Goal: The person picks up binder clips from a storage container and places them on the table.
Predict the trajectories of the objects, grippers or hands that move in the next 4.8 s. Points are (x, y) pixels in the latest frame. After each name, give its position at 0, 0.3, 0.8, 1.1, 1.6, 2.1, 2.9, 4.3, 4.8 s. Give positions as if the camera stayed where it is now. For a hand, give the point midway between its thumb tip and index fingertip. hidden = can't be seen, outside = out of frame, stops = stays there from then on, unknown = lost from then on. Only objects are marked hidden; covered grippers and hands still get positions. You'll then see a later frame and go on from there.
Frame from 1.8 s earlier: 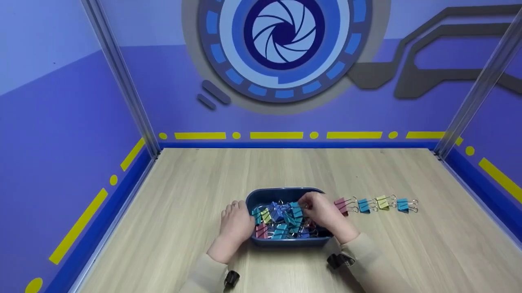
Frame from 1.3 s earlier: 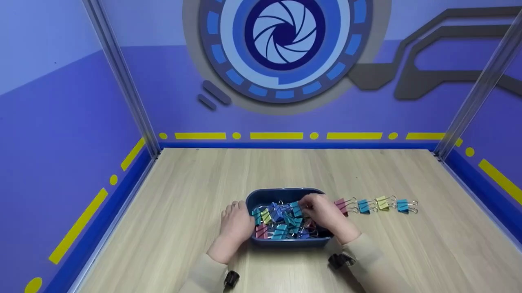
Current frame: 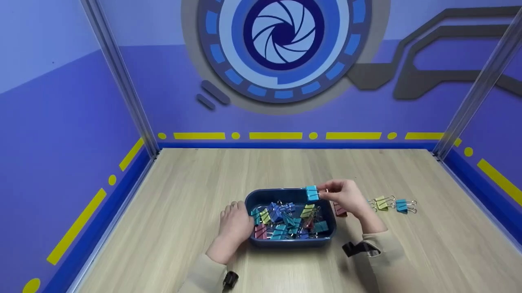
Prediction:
teal binder clip: (312, 193) (333, 192) (350, 199) (351, 208) (344, 221) (339, 212) stops
right hand: (321, 194) (342, 193) (357, 200) (358, 209) (353, 222) (349, 213) (349, 204) (279, 207) (280, 209)

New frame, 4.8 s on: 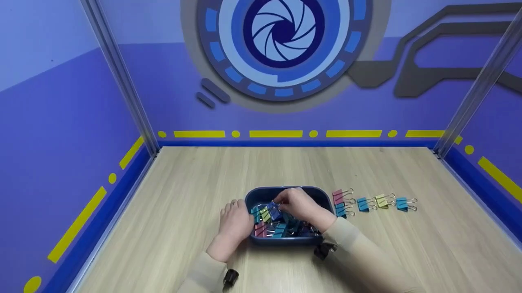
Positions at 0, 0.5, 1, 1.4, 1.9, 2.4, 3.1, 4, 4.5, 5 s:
blue binder clip: (274, 210) (276, 206) (277, 202) (277, 199) (286, 194) (313, 193) (355, 194) (370, 216) (365, 211) (365, 211)
right hand: (280, 207) (283, 202) (288, 199) (289, 196) (300, 190) (327, 191) (367, 191) (379, 213) (376, 209) (374, 206)

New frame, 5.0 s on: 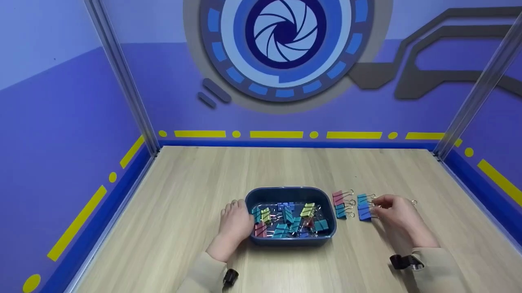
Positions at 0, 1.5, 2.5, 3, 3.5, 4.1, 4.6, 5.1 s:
pink binder clip: (261, 230) (261, 230) (261, 230) (260, 229) (262, 226) (266, 214) (270, 210) (289, 203)
right hand: (374, 208) (273, 225) (268, 231) (268, 228) (272, 222) (277, 212) (282, 209) (301, 203)

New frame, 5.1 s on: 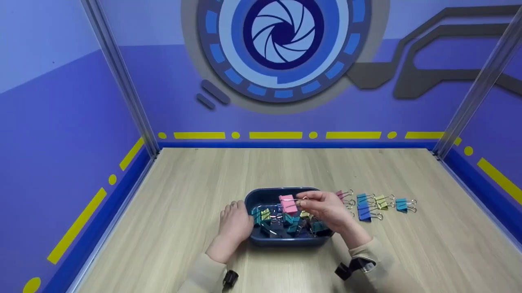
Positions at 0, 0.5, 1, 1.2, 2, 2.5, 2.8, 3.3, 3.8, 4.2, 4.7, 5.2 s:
pink binder clip: (288, 203) (319, 202) (355, 203) (370, 205) (395, 217) (391, 223) stops
right hand: (301, 203) (331, 202) (367, 204) (383, 205) (404, 218) (400, 222) (399, 221) (401, 204) (330, 208) (281, 233) (281, 230) (276, 232)

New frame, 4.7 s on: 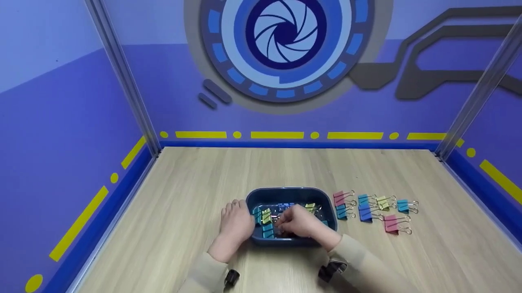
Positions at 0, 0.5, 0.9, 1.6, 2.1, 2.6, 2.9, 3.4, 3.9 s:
large teal binder clip: (268, 231) (267, 231) (267, 231) (289, 215) (322, 209) (355, 209) (355, 220) (346, 226) (344, 222)
right hand: (281, 230) (277, 231) (278, 228) (301, 214) (334, 207) (368, 206) (367, 217) (357, 225) (355, 220)

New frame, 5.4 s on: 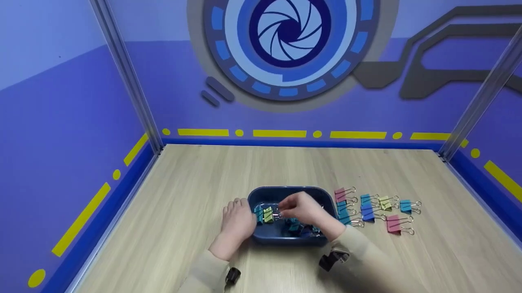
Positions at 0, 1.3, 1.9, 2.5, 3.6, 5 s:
yellow binder clip: (268, 214) (266, 222) (267, 217) (270, 207) (328, 206) (372, 230)
right hand: (283, 213) (275, 223) (279, 218) (282, 209) (340, 209) (380, 231)

